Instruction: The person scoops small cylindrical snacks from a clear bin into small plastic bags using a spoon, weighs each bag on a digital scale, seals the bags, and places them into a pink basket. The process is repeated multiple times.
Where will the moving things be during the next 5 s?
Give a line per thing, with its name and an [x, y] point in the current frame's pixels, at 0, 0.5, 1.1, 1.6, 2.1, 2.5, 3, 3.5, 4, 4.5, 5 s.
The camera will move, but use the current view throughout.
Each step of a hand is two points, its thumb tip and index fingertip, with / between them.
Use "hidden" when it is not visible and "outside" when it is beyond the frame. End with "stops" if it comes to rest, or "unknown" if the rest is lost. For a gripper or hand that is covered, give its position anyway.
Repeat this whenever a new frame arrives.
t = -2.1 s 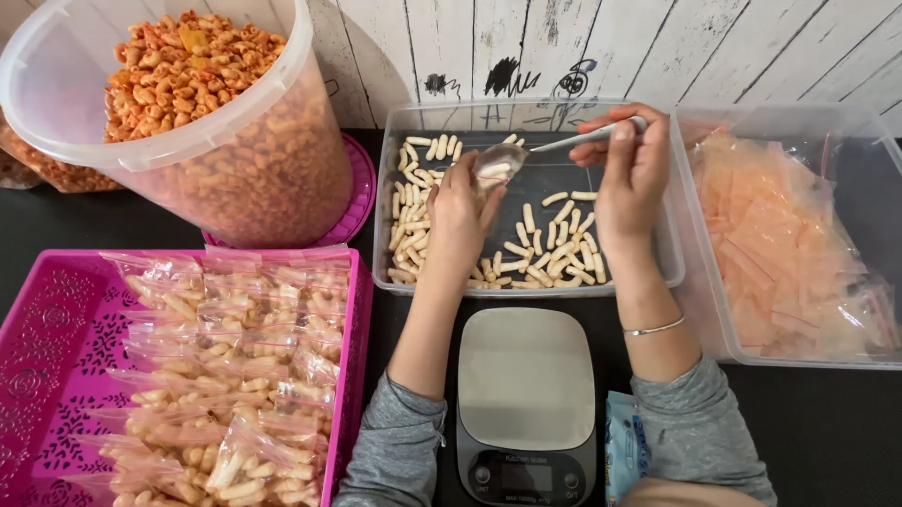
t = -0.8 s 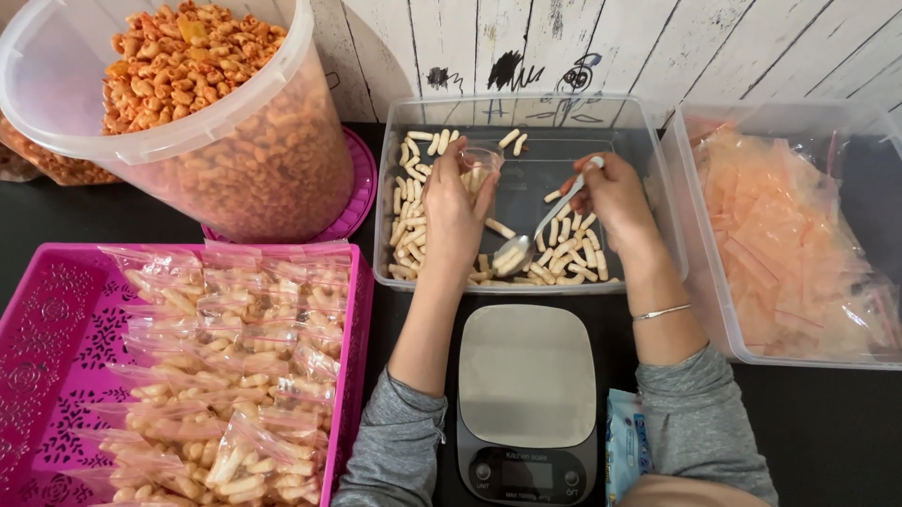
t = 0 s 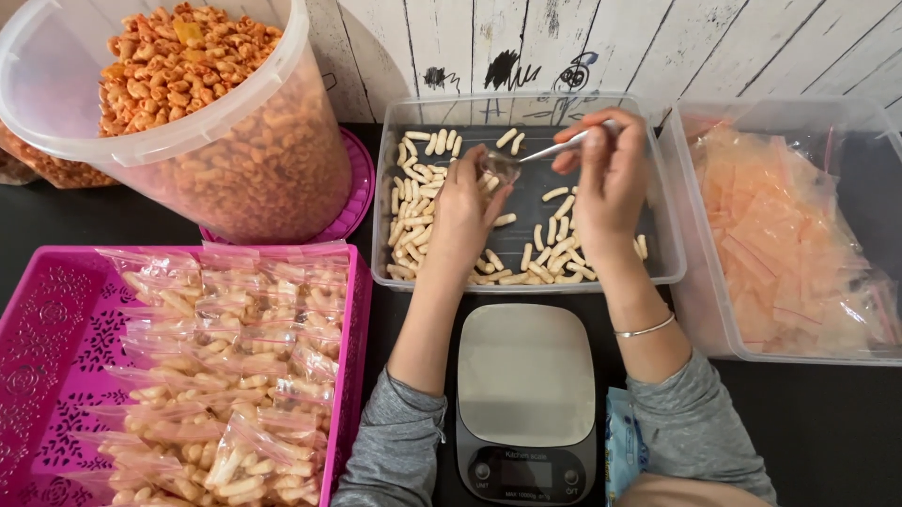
metal spoon: [547, 151] [575, 160] [544, 166] [512, 206] [529, 192] [592, 135] [565, 145] [585, 130] [547, 171] [533, 183] [580, 135]
small clear zip bag: [492, 175] [461, 160] [450, 157] [448, 158] [441, 156] [464, 161] [498, 178] [463, 161] [446, 156] [443, 158] [455, 166]
left hand: [513, 190]/[484, 153] [474, 165]/[444, 137] [469, 158]/[432, 132] [467, 160]/[430, 133] [462, 158]/[418, 129] [479, 167]/[443, 136] [517, 192]/[487, 146] [475, 158]/[438, 118] [461, 158]/[414, 122] [459, 159]/[409, 123] [471, 167]/[423, 130]
right hand: [599, 130]/[593, 122] [623, 129]/[614, 126] [605, 137]/[597, 135] [550, 168]/[539, 169] [582, 157]/[573, 155] [677, 119]/[670, 110] [614, 123]/[607, 119] [653, 134]/[654, 118] [591, 151]/[587, 145] [585, 166]/[583, 157] [652, 132]/[654, 120]

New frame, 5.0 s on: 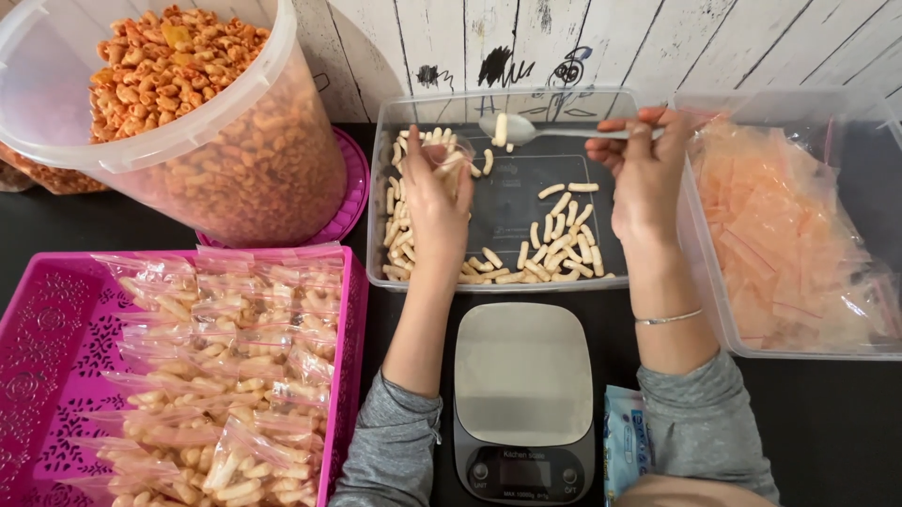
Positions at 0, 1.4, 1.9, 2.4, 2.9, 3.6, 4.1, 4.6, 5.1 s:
metal spoon: [571, 132] [528, 208] [512, 226] stops
small clear zip bag: [450, 165] [467, 172] [482, 181] [496, 199] [513, 170] [503, 170] [505, 178] [512, 192] [513, 202]
left hand: [466, 166]/[416, 129] [491, 173]/[447, 126] [510, 179]/[483, 144] [504, 177]/[487, 145] [523, 195]/[494, 158] [512, 192]/[499, 173] [530, 201]/[509, 176] [523, 175]/[509, 172] [509, 181]/[505, 172]
right hand: [647, 127]/[650, 115] [578, 167]/[570, 160] [498, 229]/[511, 186] [489, 224]/[493, 181] [515, 174]/[517, 152] [527, 162]/[533, 156] [528, 163]/[535, 156] [529, 162]/[529, 151] [510, 180]/[515, 155]

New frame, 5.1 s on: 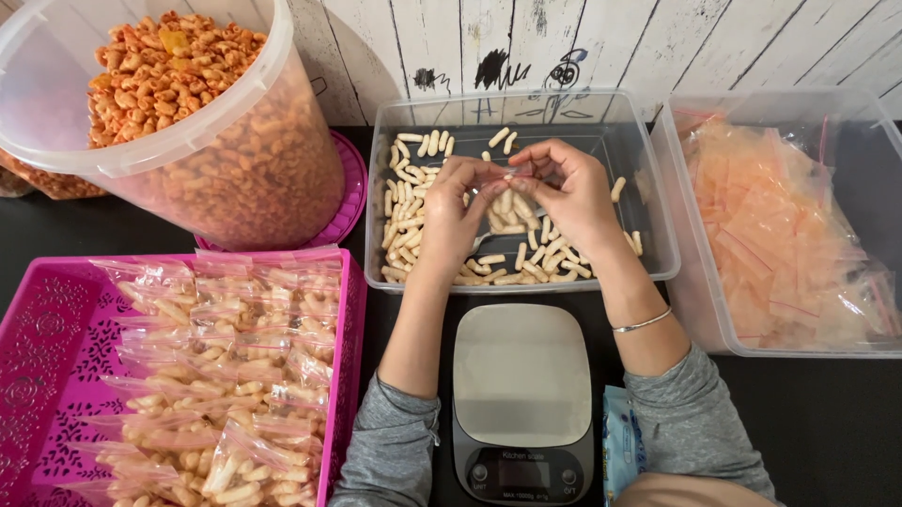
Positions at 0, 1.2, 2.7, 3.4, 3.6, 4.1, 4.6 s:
small clear zip bag: [510, 203] [511, 202] [514, 337] [519, 378] stops
left hand: [506, 182]/[502, 173] [501, 177]/[492, 178] [494, 312]/[492, 308] [459, 329]/[450, 318] [460, 330]/[453, 324] [464, 333]/[458, 328] [465, 330]/[461, 327]
right hand: [507, 181]/[512, 157] [517, 181]/[521, 173] [538, 309]/[544, 296] [602, 299]/[601, 299] [602, 304]/[600, 304] [598, 301]/[596, 303] [593, 303]/[593, 303]

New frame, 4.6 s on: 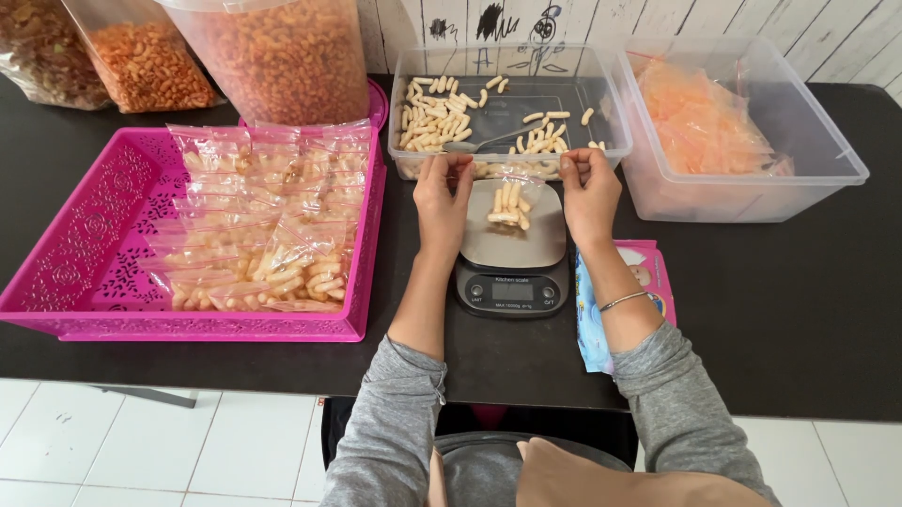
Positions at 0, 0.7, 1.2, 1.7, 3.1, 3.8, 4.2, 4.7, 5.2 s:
small clear zip bag: [510, 201] [510, 201] [507, 199] [504, 198] [492, 166] [231, 169] [161, 132] [145, 141] [181, 171]
left hand: [470, 165]/[467, 160] [471, 167]/[468, 162] [476, 168]/[474, 160] [508, 172]/[502, 165] [468, 129]/[472, 135] [204, 136]/[207, 142] [124, 110]/[134, 115] [107, 111]/[117, 116] [156, 153]/[162, 154]
right hand: [567, 159]/[567, 159] [557, 166]/[559, 161] [537, 177]/[554, 154] [517, 175]/[535, 147] [519, 133]/[537, 119] [253, 131]/[266, 111] [195, 110]/[193, 88] [164, 118]/[165, 101] [193, 157]/[192, 149]

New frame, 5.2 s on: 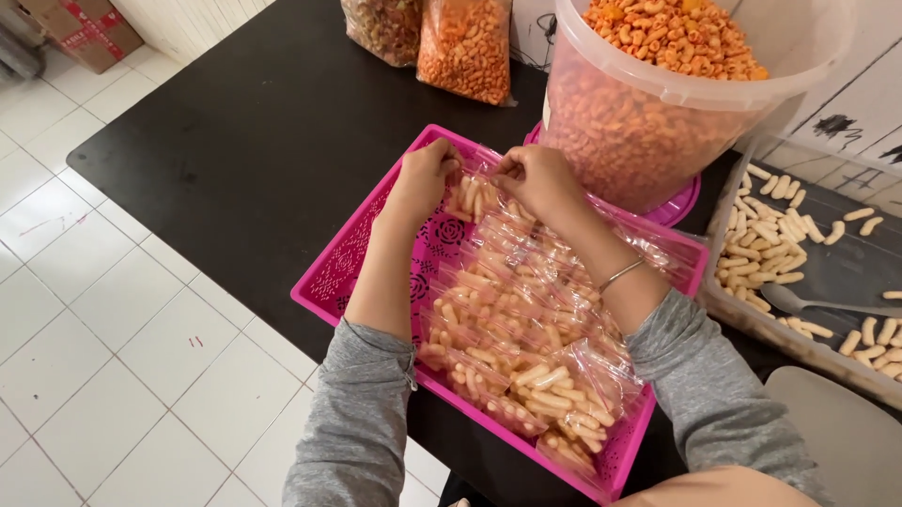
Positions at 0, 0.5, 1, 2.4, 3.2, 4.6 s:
small clear zip bag: [472, 193] [473, 196] [474, 195] [502, 202] stops
left hand: [458, 164]/[460, 164] [462, 175]/[463, 174] [468, 172]/[464, 153] [531, 160]/[525, 156] outside outside
right hand: [491, 186]/[494, 177] [492, 202]/[495, 195] [496, 183]/[504, 173] [560, 163]/[561, 159] outside outside

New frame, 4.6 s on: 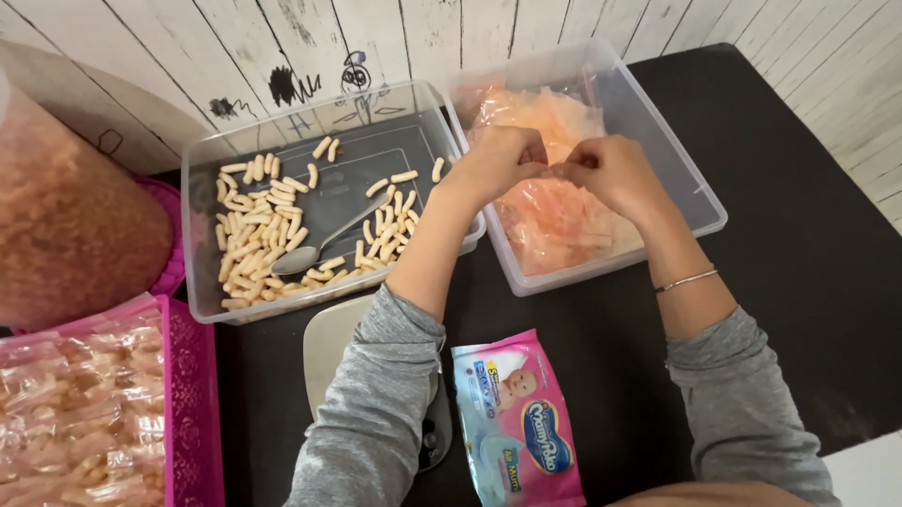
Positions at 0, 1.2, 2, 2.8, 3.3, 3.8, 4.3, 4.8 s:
small clear zip bag: [552, 176] [555, 158] [557, 156] [528, 145] [347, 174] [315, 195] [310, 199] [304, 176]
left hand: [544, 171]/[543, 163] [544, 149]/[544, 151] [531, 168]/[544, 136] [506, 130]/[505, 129] [323, 161]/[325, 156] [273, 187]/[275, 184] [273, 190]/[275, 186] [299, 202]/[284, 178]
right hand: [565, 172]/[567, 177] [567, 149]/[577, 144] [588, 125]/[584, 129] [550, 116]/[573, 132] [375, 133]/[389, 135] [350, 153]/[356, 161] [331, 191]/[346, 166] [311, 195]/[307, 179]

